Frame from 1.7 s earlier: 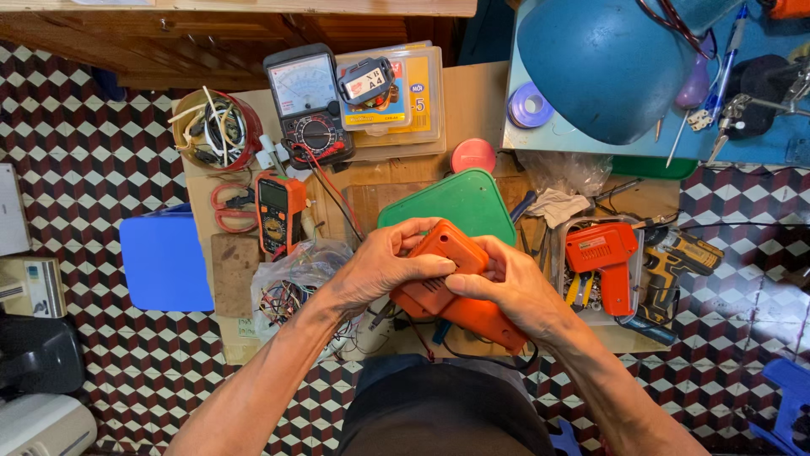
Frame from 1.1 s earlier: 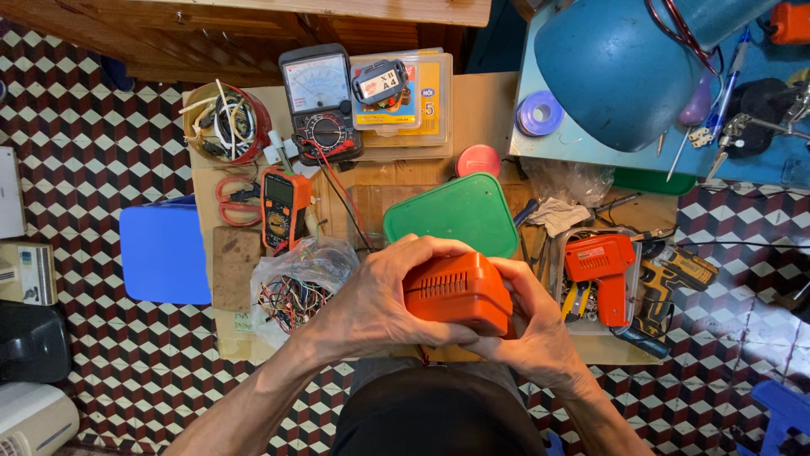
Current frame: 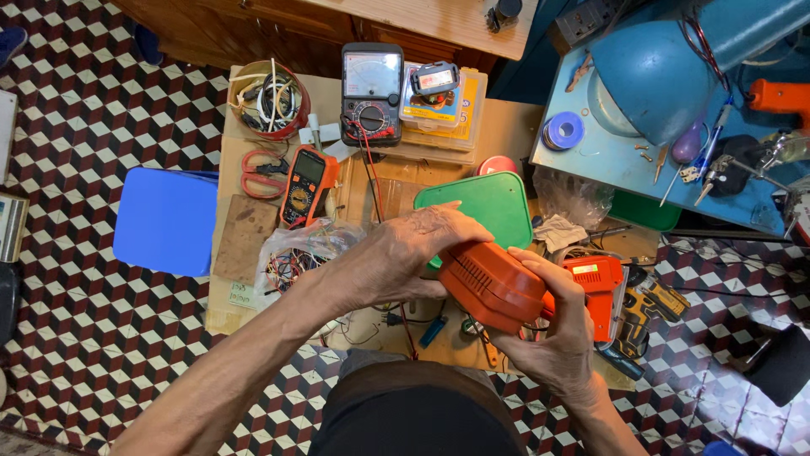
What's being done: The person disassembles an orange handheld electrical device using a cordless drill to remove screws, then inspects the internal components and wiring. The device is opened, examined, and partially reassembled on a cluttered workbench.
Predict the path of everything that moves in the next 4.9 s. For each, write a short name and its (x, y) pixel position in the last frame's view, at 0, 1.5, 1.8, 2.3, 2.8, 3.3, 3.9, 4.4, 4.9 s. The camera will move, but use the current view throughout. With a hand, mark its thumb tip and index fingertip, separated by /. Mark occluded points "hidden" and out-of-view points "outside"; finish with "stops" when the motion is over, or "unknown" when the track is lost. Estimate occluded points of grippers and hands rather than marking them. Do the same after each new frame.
orange soldering gun: (494, 286) (483, 234) (483, 225) (480, 220) (482, 227) (480, 223) (494, 222) (495, 253) (506, 249)
small metal screw: hidden hidden hidden hidden hidden (644, 146) (556, 205) (508, 219) (511, 220)
left hand: (449, 298)/(486, 236) (472, 224)/(482, 204) (473, 210)/(478, 194) (473, 204)/(472, 183) (477, 209)/(476, 185) (474, 204)/(471, 180) (484, 208)/(487, 172) (499, 227)/(501, 203) (506, 229)/(504, 219)
right hand: (481, 322)/(530, 265) (492, 243)/(491, 241) (488, 233)/(487, 232) (482, 235)/(496, 228) (566, 269)/(567, 259) (643, 154)/(660, 145) (562, 215)/(563, 214) (516, 215)/(506, 212) (517, 219)/(508, 215)

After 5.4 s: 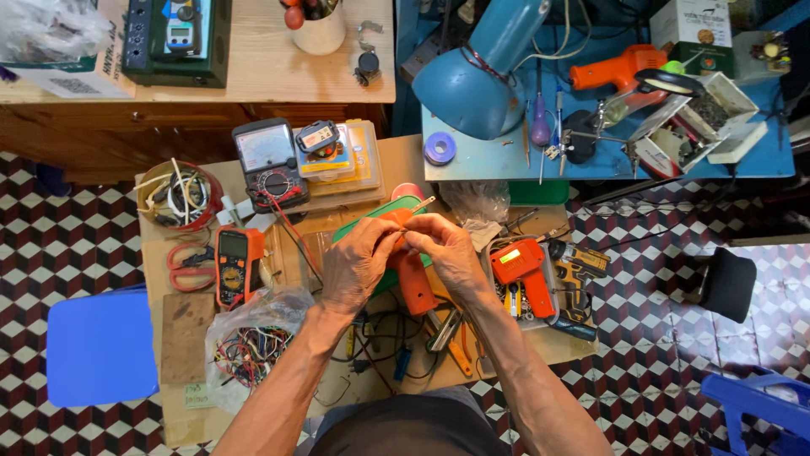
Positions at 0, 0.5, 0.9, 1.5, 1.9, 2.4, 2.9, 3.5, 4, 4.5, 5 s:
orange soldering gun: (408, 258) (410, 257) (405, 245) (404, 247) (403, 243) (408, 241) (407, 243) (401, 240) (402, 246) (402, 240) (395, 245)
small metal screw: (404, 229) (404, 230) (424, 226) hidden hidden hidden hidden hidden hidden hidden hidden
left hand: (395, 234)/(393, 228) (399, 235)/(395, 229) (395, 233)/(392, 226) (396, 232)/(391, 226) (397, 234)/(394, 227) (398, 237)/(399, 223) (403, 245)/(394, 214) (401, 244)/(390, 216) (398, 245)/(391, 217) (400, 246)/(383, 208) (398, 250)/(378, 209)
right hand: (410, 234)/(405, 226) (411, 235)/(410, 228) (430, 228)/(428, 224) (418, 237)/(418, 226) (432, 239)/(429, 230) (409, 230)/(400, 234) (440, 221)/(437, 224) (415, 253)/(416, 236) (417, 246)/(419, 233) (434, 228)/(427, 230) (431, 226)/(423, 229)

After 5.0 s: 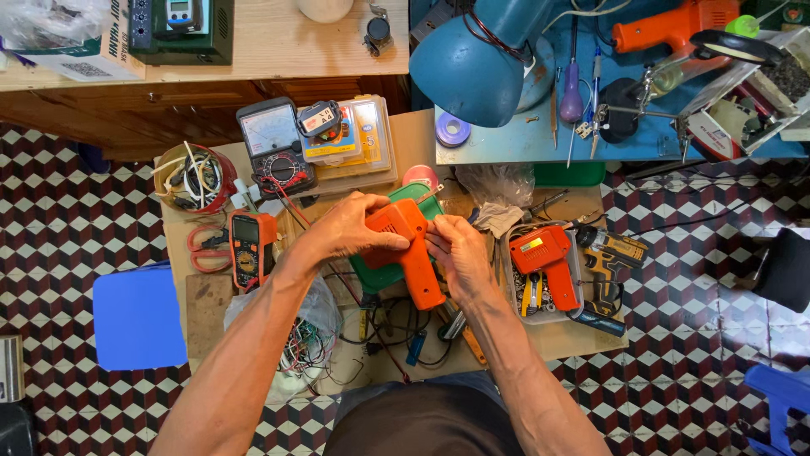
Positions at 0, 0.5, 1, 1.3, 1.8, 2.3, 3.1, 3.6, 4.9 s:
orange soldering gun: (402, 238) (408, 238) (430, 261) (421, 274) (415, 301) (406, 317) (408, 328) (405, 316) (393, 276)
left hand: (405, 246)/(386, 198) (406, 262)/(384, 212) (447, 285)/(419, 231) (442, 304)/(418, 245) (405, 315)/(405, 259) (393, 319)/(400, 280) (391, 334)/(402, 295) (391, 306)/(400, 288) (378, 267)/(397, 243)
right hand: (442, 218)/(435, 220) (445, 218)/(439, 220) (478, 234)/(475, 226) (474, 242)/(466, 241) (448, 270)/(439, 269) (434, 285)/(424, 281) (428, 296)/(421, 295) (424, 282)/(418, 260) (421, 242)/(418, 233)

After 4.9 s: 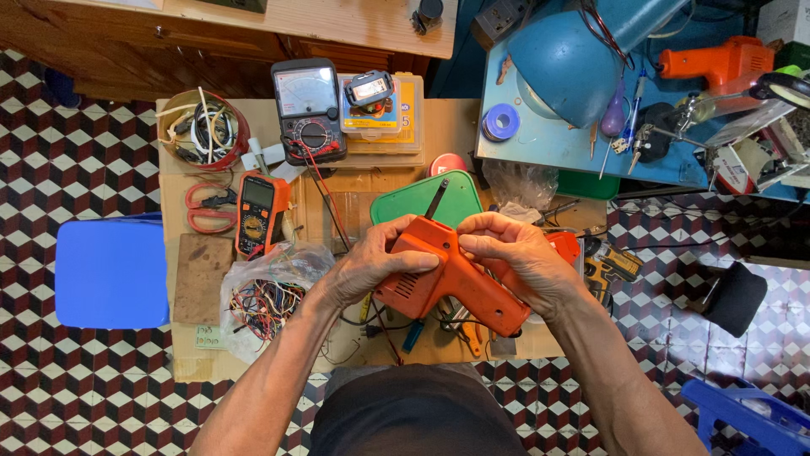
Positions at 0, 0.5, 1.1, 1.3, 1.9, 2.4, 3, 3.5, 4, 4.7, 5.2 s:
orange soldering gun: (437, 271) (438, 261) (419, 242) (425, 227) (424, 233) (431, 226) (424, 225) (425, 219) (430, 226) (431, 227) (425, 224)
left hand: (431, 261)/(442, 237) (437, 250)/(446, 233) (418, 221)/(424, 211) (409, 217)/(411, 205) (415, 224)/(413, 211) (422, 212)/(421, 199) (417, 210)/(415, 199) (418, 202)/(417, 189) (422, 209)/(422, 194) (426, 210)/(425, 199) (419, 210)/(418, 199)
right hand: (471, 240)/(463, 230) (454, 230)/(457, 218) (424, 204)/(435, 188) (514, 212)/(516, 201) (469, 350)/(468, 356) (470, 366)/(467, 370) (421, 350)/(425, 361) (475, 358)/(478, 349) (473, 332)/(484, 319) (486, 319)/(488, 313) (401, 352)/(399, 325)

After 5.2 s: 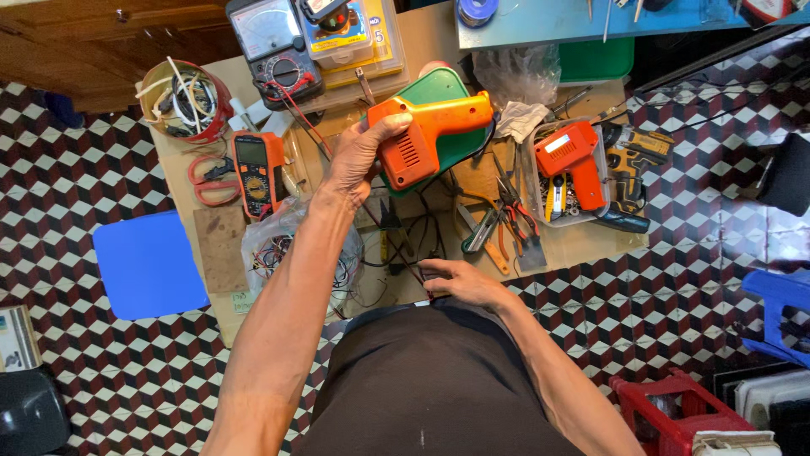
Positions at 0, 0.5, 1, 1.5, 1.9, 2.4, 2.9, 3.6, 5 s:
orange soldering gun: (415, 136) (417, 134) (404, 145) (386, 144) (387, 143) (390, 143) (394, 135) (396, 138) (412, 126)
yellow and black cordless drill: (630, 162) (630, 162) (630, 162) (630, 162) (630, 162) (630, 162) (630, 162) (630, 162) (773, 156)
black power cord: hidden hidden hidden (632, 202) (632, 202) (634, 185) (689, 205) (645, 192) (645, 192)
left hand: (401, 120)/(402, 112) (403, 119)/(404, 111) (386, 130)/(388, 122) (369, 132)/(370, 125) (368, 130)/(369, 124) (373, 129)/(374, 123) (376, 120)/(376, 115) (379, 123)/(382, 117) (395, 107)/(395, 100)
right hand: (433, 284)/(428, 261) (549, 224)/(547, 222) (643, 182)/(649, 178) (639, 223)/(634, 221) (637, 186)/(638, 183) (621, 200)/(626, 203) (702, 214)/(702, 211) (635, 207)/(638, 212) (746, 146)/(761, 137)

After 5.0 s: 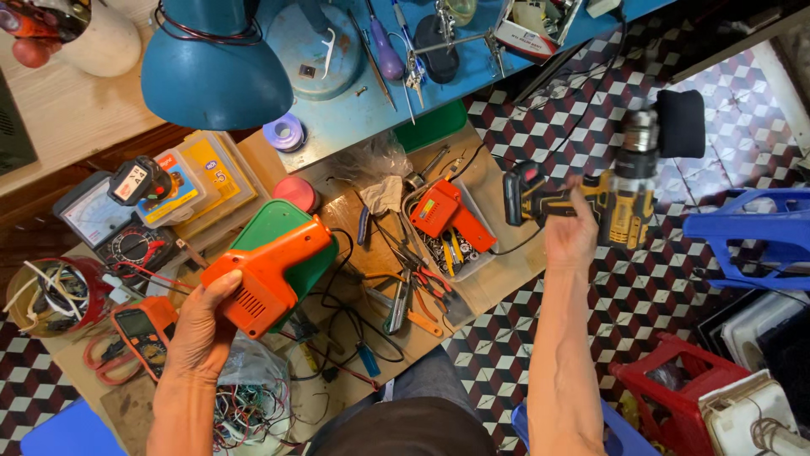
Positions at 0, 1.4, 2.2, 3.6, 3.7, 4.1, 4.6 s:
orange soldering gun: (262, 279) (265, 281) (278, 276) (239, 296) (225, 297) (195, 321) (270, 321)
yellow and black cordless drill: (595, 199) (340, 288) (220, 289) (340, 324) (398, 322) (409, 357) (411, 355)
left hand: (232, 276)/(240, 259) (248, 273)/(261, 253) (260, 265)/(269, 247) (230, 300)/(232, 270) (227, 303)/(213, 273) (237, 333)/(155, 316) (296, 332)/(252, 311)
right hand: (577, 189)/(588, 175) (336, 321)/(351, 292) (222, 354)/(225, 289) (346, 343)/(327, 306) (377, 341)/(373, 310) (403, 357)/(383, 341) (417, 350)/(394, 339)

